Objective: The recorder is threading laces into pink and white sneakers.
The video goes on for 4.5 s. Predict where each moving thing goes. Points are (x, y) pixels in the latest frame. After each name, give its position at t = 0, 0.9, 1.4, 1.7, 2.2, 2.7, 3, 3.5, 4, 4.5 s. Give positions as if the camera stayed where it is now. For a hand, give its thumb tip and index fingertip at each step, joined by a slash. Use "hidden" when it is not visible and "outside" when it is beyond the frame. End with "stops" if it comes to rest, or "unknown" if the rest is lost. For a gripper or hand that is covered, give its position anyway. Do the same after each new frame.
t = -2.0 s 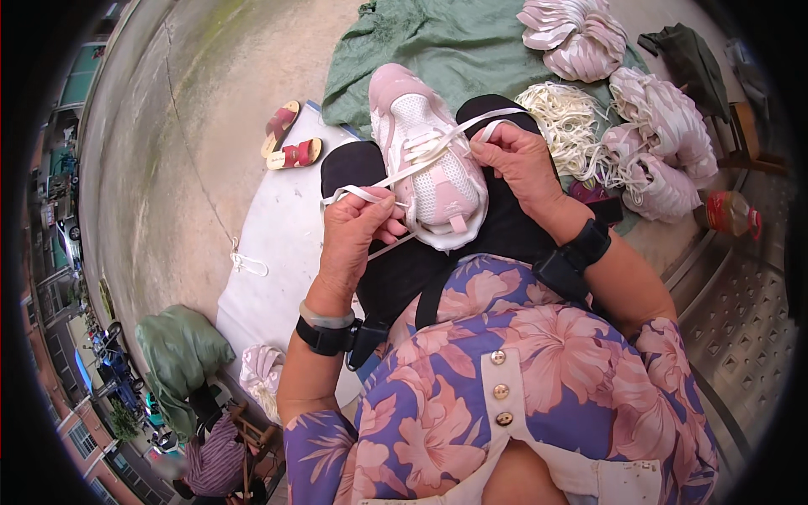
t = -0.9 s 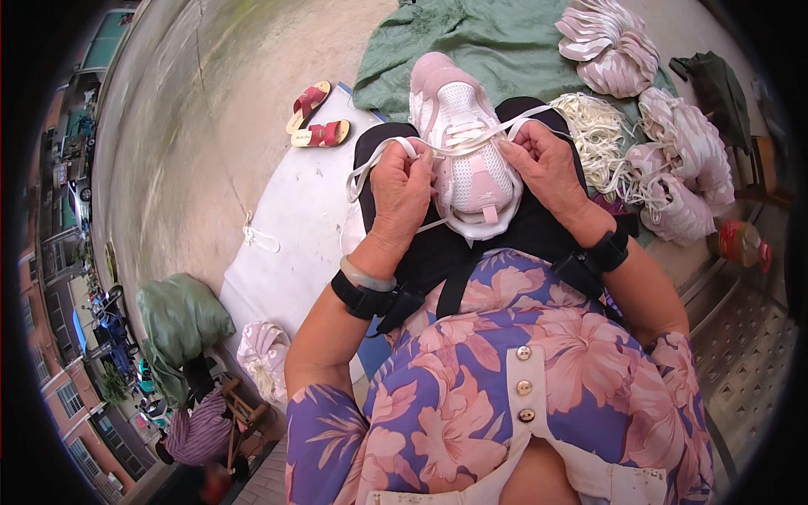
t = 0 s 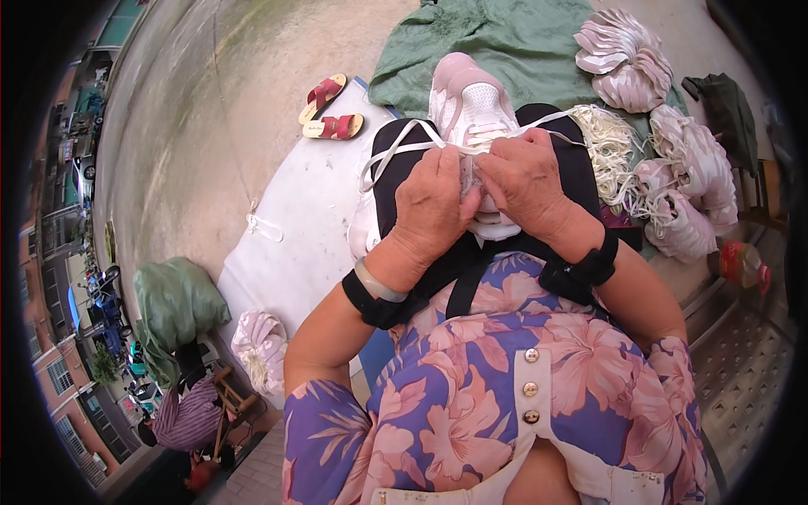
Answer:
pink and white sneaker: (477, 136) (476, 145) (484, 143) (487, 143) (482, 142) (486, 144) (485, 142) (483, 143) (496, 140) (487, 139)
white shoelace: (480, 139) (476, 145) (483, 143) (486, 142) (481, 146) (495, 142) (510, 138) (511, 135) (498, 142) (486, 142)
left hand: (472, 187)/(460, 146) (456, 177)/(460, 152) (436, 148)/(429, 129) (429, 137)/(433, 140) (456, 172)/(446, 164) (476, 158)/(478, 143) (497, 160)/(498, 150) (504, 145)/(505, 137) (403, 188)/(403, 188) (360, 194)/(357, 174)
right hand: (486, 175)/(493, 174) (542, 193)/(545, 194) (620, 222)/(622, 213) (565, 195)/(564, 171) (644, 206)/(645, 197) (551, 204)/(555, 157) (518, 173)/(525, 143) (520, 151)/(516, 140) (534, 158)/(535, 122) (525, 135)/(531, 116)

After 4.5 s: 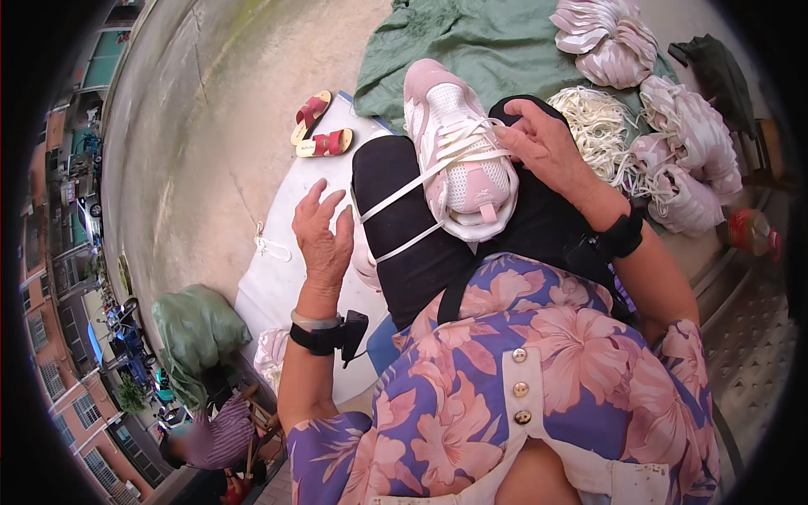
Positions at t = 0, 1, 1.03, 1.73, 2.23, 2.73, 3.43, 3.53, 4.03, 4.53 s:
pink and white sneaker: (460, 148) (460, 148) (460, 148) (459, 150) (457, 164) stops
white shoelace: (462, 149) (465, 144) (465, 144) (462, 152) (427, 160) (522, 129) (565, 143) (492, 145) (452, 148) (443, 147)
left hand: (348, 215)/(342, 197) (439, 174)/(436, 163) (435, 173)/(433, 166) (376, 211)/(373, 217) (382, 172)/(379, 173) (515, 157)/(526, 148) (554, 186)/(563, 159) (477, 154)/(494, 115) (152, 231)/(152, 225) (210, 204)/(215, 200)
right hand: (499, 137)/(506, 114) (509, 132)/(504, 127) (509, 133)/(504, 127) (514, 143)/(507, 137) (433, 142)/(420, 153) unknown

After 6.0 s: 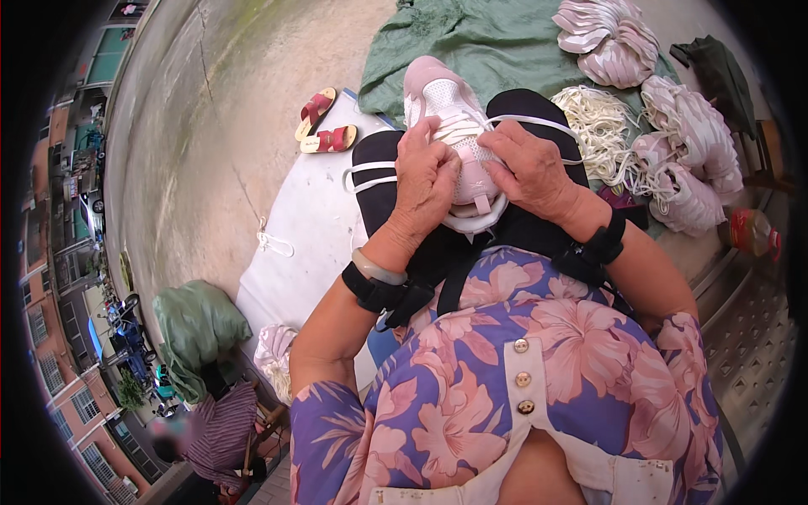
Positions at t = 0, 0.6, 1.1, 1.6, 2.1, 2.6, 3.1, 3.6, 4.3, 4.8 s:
pink and white sneaker: (457, 141) (447, 146) (447, 150) (442, 156) (453, 159) (454, 149) (446, 147) (449, 148) (455, 145) (444, 152)
left hand: (455, 162)/(451, 159) (452, 164)/(458, 161) (453, 159)/(459, 151) (456, 152)/(455, 145) (453, 159)/(452, 150) (422, 176)/(424, 151) (410, 188)/(403, 189) (434, 158)/(415, 168) (421, 161)/(420, 155) (447, 181)/(452, 164)
right hand: (492, 165)/(483, 141) (487, 157)/(476, 139) (488, 157)/(477, 138) (481, 153)/(477, 141) (517, 137)/(521, 135) (548, 147)/(544, 136) (519, 150)/(519, 146) (611, 147)/(615, 154) (598, 72)/(589, 54) (499, 174)/(501, 170)

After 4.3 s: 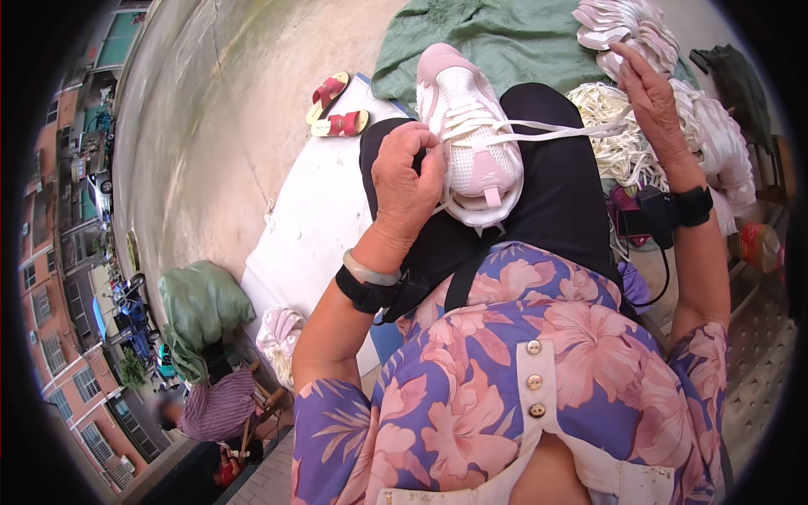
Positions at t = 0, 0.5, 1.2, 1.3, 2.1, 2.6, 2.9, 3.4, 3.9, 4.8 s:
white shoelace: (482, 128) (477, 125) (477, 122) (478, 122) (502, 128) (483, 124) (480, 125) (487, 125) (477, 119) (467, 121)
left hand: (433, 147)/(432, 141) (460, 169)/(465, 152) (461, 166)/(467, 151) (461, 165)/(467, 150) (486, 129)/(487, 117) (457, 112)/(465, 102) (457, 109)/(464, 102) (478, 115)/(484, 103) (460, 161)/(467, 140) (449, 151)/(444, 147)
right hand: (620, 68)/(611, 49) (513, 166)/(516, 162) (516, 164)/(518, 158) (516, 164)/(517, 157) (525, 116)/(525, 118) (506, 145)/(506, 136) (507, 146)/(505, 137) (494, 145)/(488, 138) (505, 145)/(501, 138) (495, 148)/(484, 127)

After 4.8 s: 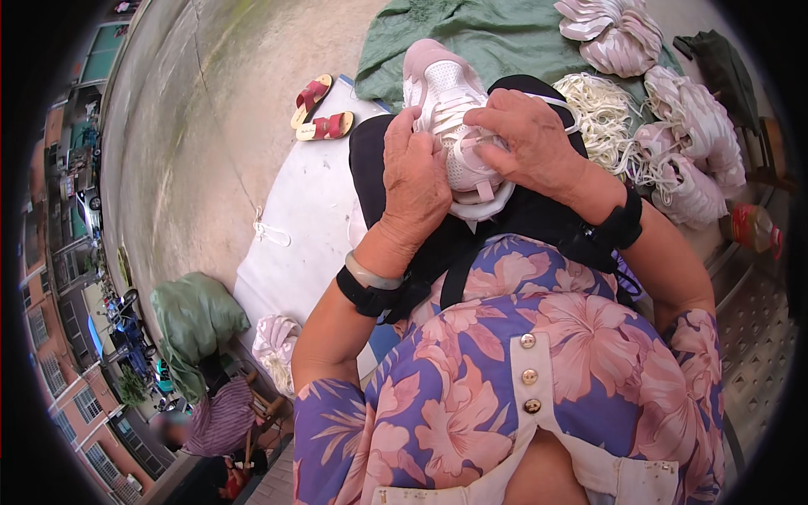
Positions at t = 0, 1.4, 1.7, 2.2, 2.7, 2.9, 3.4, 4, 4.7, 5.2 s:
white shoelace: (457, 116) (458, 122) (460, 121) (475, 123) (460, 125) (448, 125) (458, 125) (453, 130) (452, 131) (449, 137)
left hand: (439, 147)/(434, 143) (389, 168)/(390, 165) (400, 172)/(397, 171) (463, 130)/(469, 114) (430, 114)/(449, 118) (430, 113)/(449, 116) (436, 143)/(447, 134) (425, 172)/(434, 159) stops
right hand: (486, 141)/(474, 121) (497, 107)/(494, 105) (491, 114)/(493, 112) (475, 118)/(474, 130) (500, 128)/(494, 119) (485, 133)/(480, 128) (496, 121)/(485, 107) (487, 108)/(475, 102) (478, 110)/(454, 101) (469, 119)/(451, 123)

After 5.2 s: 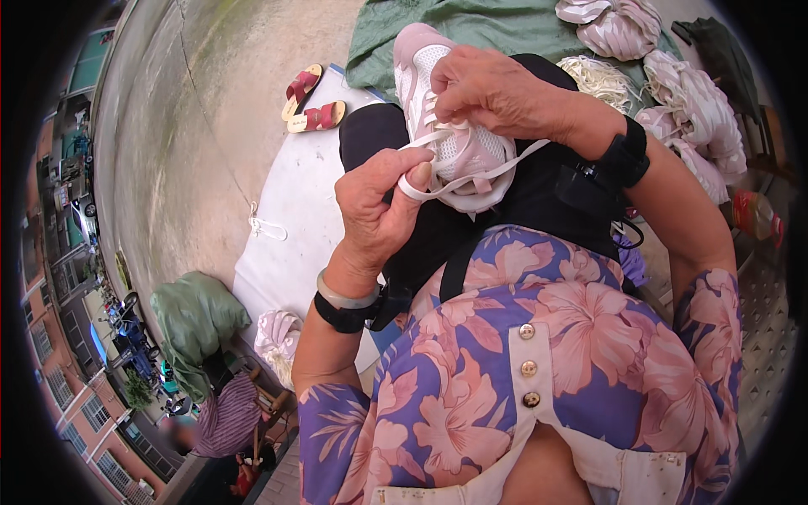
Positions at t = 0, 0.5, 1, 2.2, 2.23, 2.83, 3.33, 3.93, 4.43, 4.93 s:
white shoelace: (444, 128) (451, 120) (449, 120) (451, 131) (451, 131) (440, 133) (463, 118) (459, 106) (452, 95) (457, 103)
left hand: (423, 165)/(428, 152) (419, 162)/(427, 146) (428, 166)/(414, 126) (411, 204)/(429, 158) (414, 201)/(428, 158) (363, 190)/(358, 162) (427, 148)/(432, 129) (452, 174)/(433, 133) (446, 151)/(430, 118) (386, 153)/(387, 151)
right hand: (465, 107)/(446, 111) (479, 103)/(472, 104) (483, 111)/(483, 103) (478, 110)/(492, 104) (477, 109)/(492, 102) (486, 148)/(467, 133) (585, 117)/(576, 120) (490, 154)/(499, 113) (487, 116)/(502, 109) (577, 69)/(583, 65)

